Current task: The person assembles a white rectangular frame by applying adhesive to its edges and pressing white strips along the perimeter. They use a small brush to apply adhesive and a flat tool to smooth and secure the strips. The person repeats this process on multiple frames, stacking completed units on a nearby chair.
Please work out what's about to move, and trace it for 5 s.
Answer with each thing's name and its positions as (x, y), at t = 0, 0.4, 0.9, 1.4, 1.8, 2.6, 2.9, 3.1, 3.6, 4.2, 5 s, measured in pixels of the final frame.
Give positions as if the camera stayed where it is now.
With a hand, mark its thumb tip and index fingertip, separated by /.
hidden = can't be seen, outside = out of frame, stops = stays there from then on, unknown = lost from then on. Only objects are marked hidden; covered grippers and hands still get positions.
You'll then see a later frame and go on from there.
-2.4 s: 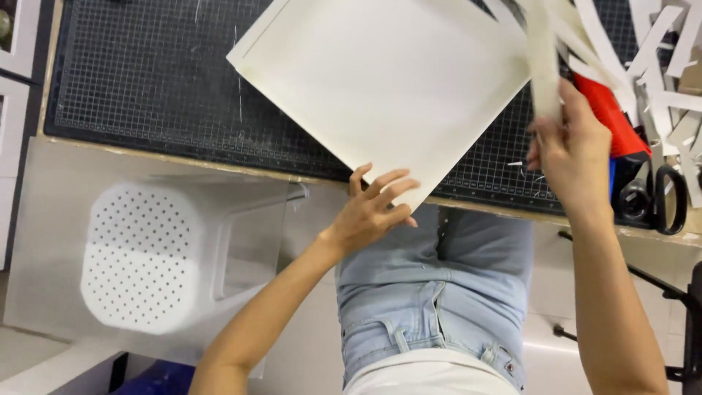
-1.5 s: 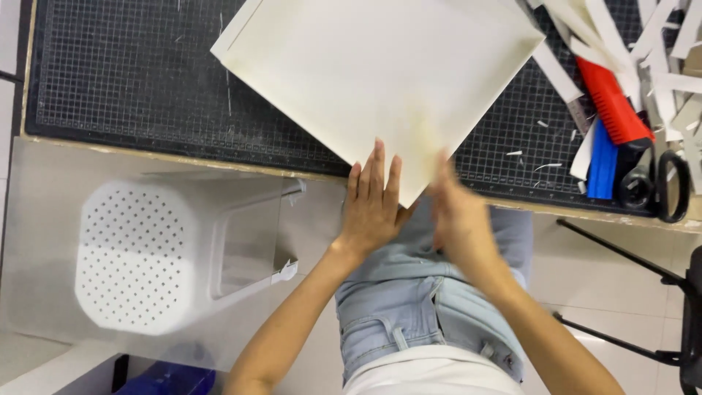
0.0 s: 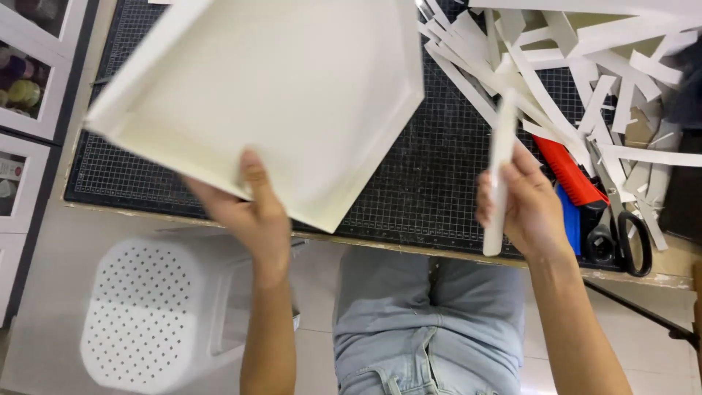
white cardboard box tray: (263, 93) (342, 91) (341, 106) (341, 108) (347, 121) (336, 99) (329, 100) (327, 115) (317, 115) (304, 120) (284, 108)
white bone folder: (500, 173) (459, 164) (421, 211) (468, 143) (468, 151) (465, 144) (464, 152) (468, 156) (420, 229) (425, 233) (426, 235)
left hand: (251, 154)/(181, 141) (310, 169)/(259, 150) (310, 169)/(277, 148) (312, 172)/(273, 153) (303, 205)/(309, 202) (319, 165)/(273, 142) (321, 167)/(271, 146) (320, 170)/(267, 150) (321, 164)/(271, 150) (320, 163)/(268, 151) (303, 157)/(256, 147)
right hand: (504, 167)/(499, 133) (429, 152)/(427, 146) (395, 207)/(382, 197) (437, 129)/(432, 118) (439, 136)/(435, 122) (430, 131)/(423, 123) (428, 138)/(425, 131) (435, 149)/(429, 142) (395, 231)/(378, 221) (397, 236)/(383, 225) (399, 238)/(384, 226)

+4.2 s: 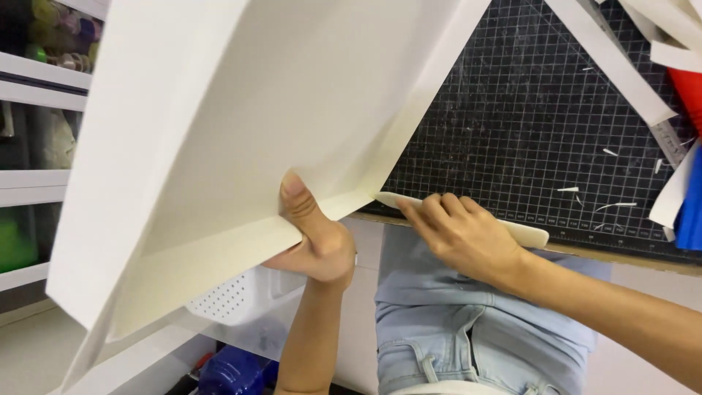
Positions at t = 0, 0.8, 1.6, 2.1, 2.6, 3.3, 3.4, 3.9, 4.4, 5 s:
white cardboard box tray: (263, 115) (237, 100) (307, 71) (275, 11) (305, 99) (368, 56) (370, 54) (361, 55) (356, 60) (356, 65)
white bone folder: (461, 218) (461, 222) (554, 50) (400, 220) (546, 271) (566, 124) (568, 123) (411, 228) (635, 117) (600, 151)
left hand: (293, 168)/(218, 167) (273, 161)/(209, 159) (330, 164)/(311, 153) (293, 158)/(274, 154) (362, 4)/outside (432, 174)/(455, 106) (430, 174)/(451, 105) (394, 71)/(447, 95) (395, 170)/(423, 130) (462, 138)/(465, 143)
right hand: (425, 220)/(408, 207) (426, 226)/(408, 210) (522, 22)/(512, 8) (399, 218)/(384, 209) (569, 291)/(538, 259) (547, 114)/(547, 84) (550, 108)/(555, 76) (408, 219)/(384, 205) (626, 89)/(612, 66) (488, 136)/(481, 131)

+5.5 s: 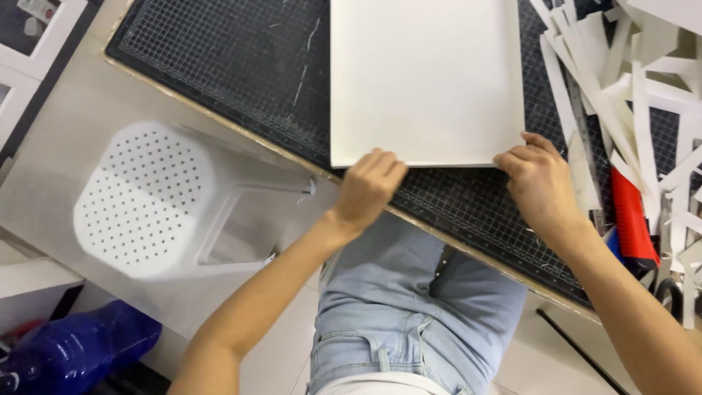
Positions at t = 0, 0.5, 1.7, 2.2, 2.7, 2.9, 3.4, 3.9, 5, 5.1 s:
white cardboard box tray: (426, 64) (418, 61) (425, 71) (430, 70) (436, 64) (425, 69) (436, 103) (438, 106) (398, 67) (406, 59)
white bone folder: (581, 187) (581, 187) (581, 187) (581, 187) (581, 187) (581, 187) (493, 170) (397, 191) (580, 191) (571, 188)
left hand: (398, 164)/(401, 168) (341, 165)/(347, 165) (344, 164)/(348, 141) (342, 167)/(360, 131) (344, 149)/(329, 82) (350, 69)/(326, 23) (354, 149)/(370, 93) (359, 153)/(373, 87) (332, 102)/(266, 83) (361, 104)/(281, 74)
right hand: (524, 171)/(497, 161) (407, 164)/(403, 162) (404, 167)/(406, 169) (406, 164)/(406, 169) (482, 175)/(471, 157) (566, 218)/(607, 197) (477, 207)/(501, 156) (397, 237)/(404, 194) (570, 202)/(586, 155) (575, 181)/(574, 148)

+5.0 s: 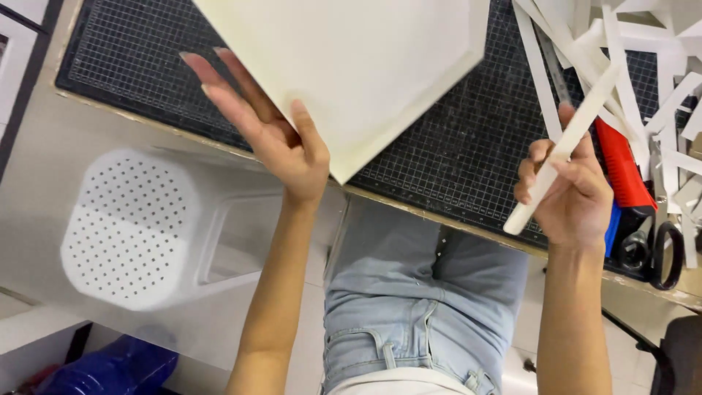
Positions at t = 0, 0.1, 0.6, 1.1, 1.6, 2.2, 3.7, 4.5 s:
white cardboard box tray: (351, 49) (359, 39) (382, 34) (368, 47) (282, 47) (273, 60) (268, 63) (266, 59)
white bone folder: (563, 149) (554, 148) (478, 154) (453, 172) (434, 181) (495, 150) stops
left hand: (290, 99)/(209, 91) (322, 96)/(227, 78) (350, 94)/(334, 75) (349, 92)/(327, 67) (356, 98)/(321, 68) (355, 107)/(327, 82) (354, 100)/(318, 75) (354, 98)/(321, 75)
right hand: (555, 162)/(565, 110) (557, 139)/(552, 105) (456, 140)/(448, 114) (429, 159)/(411, 142) (414, 169)/(392, 154) (375, 147)/(369, 141) (357, 148)/(364, 148) (360, 148)/(361, 144)

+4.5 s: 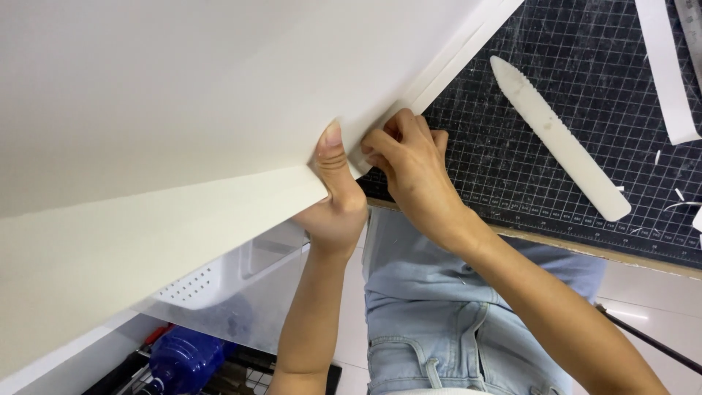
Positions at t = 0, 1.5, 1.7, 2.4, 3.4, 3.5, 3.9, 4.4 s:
white cardboard box tray: (197, 110) (195, 108) (197, 109) (198, 100) (201, 96) stops
left hand: (340, 124)/(284, 106) (337, 118)/(286, 102) (338, 121)/(275, 105) (330, 127)/(266, 110) (333, 124)/(254, 110) (333, 125)/(256, 110) stops
right hand: (369, 160)/(369, 155) (372, 158)/(371, 165) (377, 157)/(368, 163) (391, 153)/(372, 168) (391, 161)/(376, 156) (382, 163)/(366, 156) (383, 165)/(363, 153) (379, 173)/(355, 165)

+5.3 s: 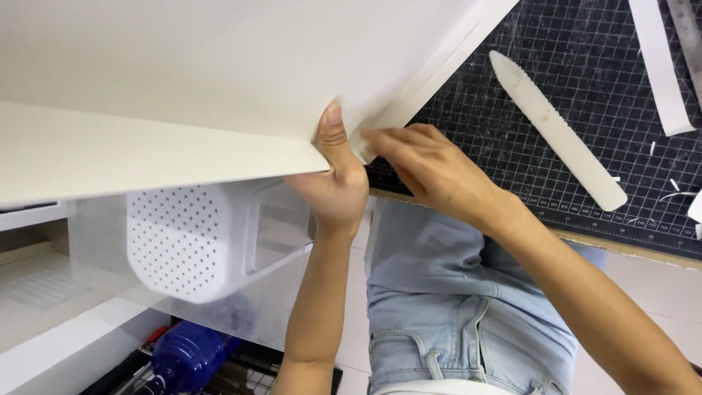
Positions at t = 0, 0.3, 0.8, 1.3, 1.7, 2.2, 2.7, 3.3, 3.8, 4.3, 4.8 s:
white cardboard box tray: (214, 66) (227, 55) (277, 43) (207, 62) (212, 65) (216, 64) (218, 70) (212, 56) (229, 31) (330, 13) outside
white bone folder: (557, 131) (557, 131) (557, 131) (504, 148) (421, 208) (451, 201) (467, 187) (459, 204) (464, 193) (578, 80) (597, 46)
left hand: (335, 108)/(278, 83) (332, 99)/(276, 74) (312, 86)/(266, 65) (343, 116)/(289, 96) (346, 109)/(266, 96) (339, 111)/(268, 96) (344, 115)/(271, 100) (343, 112)/(271, 103) (337, 111)/(264, 93) (338, 123)/(262, 105) (337, 116)/(266, 90)
right hand: (391, 157)/(362, 137) (399, 159)/(373, 149) (439, 152)/(399, 137) (510, 170)/(509, 114) (430, 228)/(404, 189) (443, 203)/(416, 171) (448, 186)/(432, 149) (450, 215)/(414, 176) (443, 193)/(428, 158) (532, 75)/(540, 41) (554, 45)/(547, 18)

